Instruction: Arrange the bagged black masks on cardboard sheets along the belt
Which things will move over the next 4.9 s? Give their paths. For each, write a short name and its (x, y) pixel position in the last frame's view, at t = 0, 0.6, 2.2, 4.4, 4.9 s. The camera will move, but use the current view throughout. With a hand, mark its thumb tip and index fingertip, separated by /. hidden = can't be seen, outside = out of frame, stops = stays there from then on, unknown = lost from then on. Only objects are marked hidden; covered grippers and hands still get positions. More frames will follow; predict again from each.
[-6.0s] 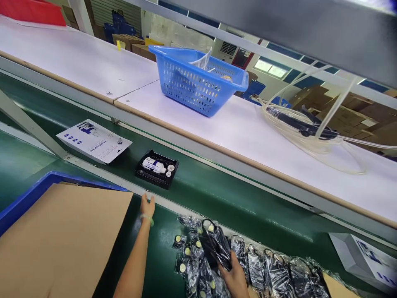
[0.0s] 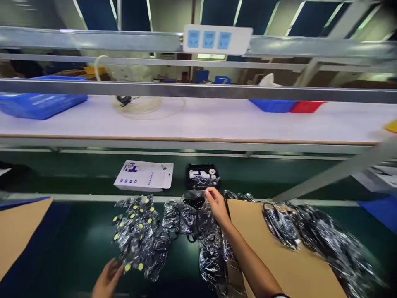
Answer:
black item in clear bag: (195, 199) (167, 272) hidden (131, 287) (121, 248)
right hand: (206, 192)/(204, 195) (160, 230)/(162, 224) unknown

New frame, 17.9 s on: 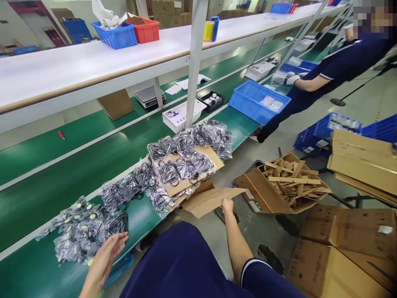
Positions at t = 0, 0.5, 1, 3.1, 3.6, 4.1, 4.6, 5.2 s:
black item in clear bag: (115, 223) (115, 223) (115, 223) (4, 288) outside (40, 271) (81, 242) (74, 236)
small bagged part with yellow disc: hidden hidden hidden hidden hidden outside (54, 254) outside
left hand: (117, 234)/(123, 234) (116, 246)/(122, 245) (124, 246)/(131, 248) outside/(7, 274) outside outside (48, 261)/(56, 259) outside

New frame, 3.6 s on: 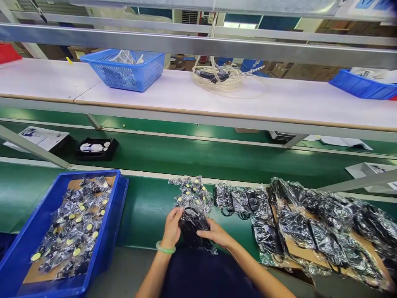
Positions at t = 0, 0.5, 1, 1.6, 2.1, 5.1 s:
black item in clear bag: (195, 228) (207, 223) (229, 227) (219, 213) (206, 198) (225, 165)
small bagged part with yellow disc: hidden (182, 200) (178, 203) (130, 169) hidden hidden
black item in clear bag: (240, 201) (240, 201) (240, 201) (240, 201) (240, 201) (265, 205)
left hand: (182, 209)/(183, 212) (174, 200)/(175, 202) (175, 204)/(177, 206) (129, 174)/(131, 171) (143, 199)/(137, 201) unknown
right hand: (197, 234)/(191, 219) (211, 227)/(208, 217) (230, 225)/(228, 219) (223, 217)/(223, 214) (209, 200)/(209, 196) (288, 197)/(285, 205)

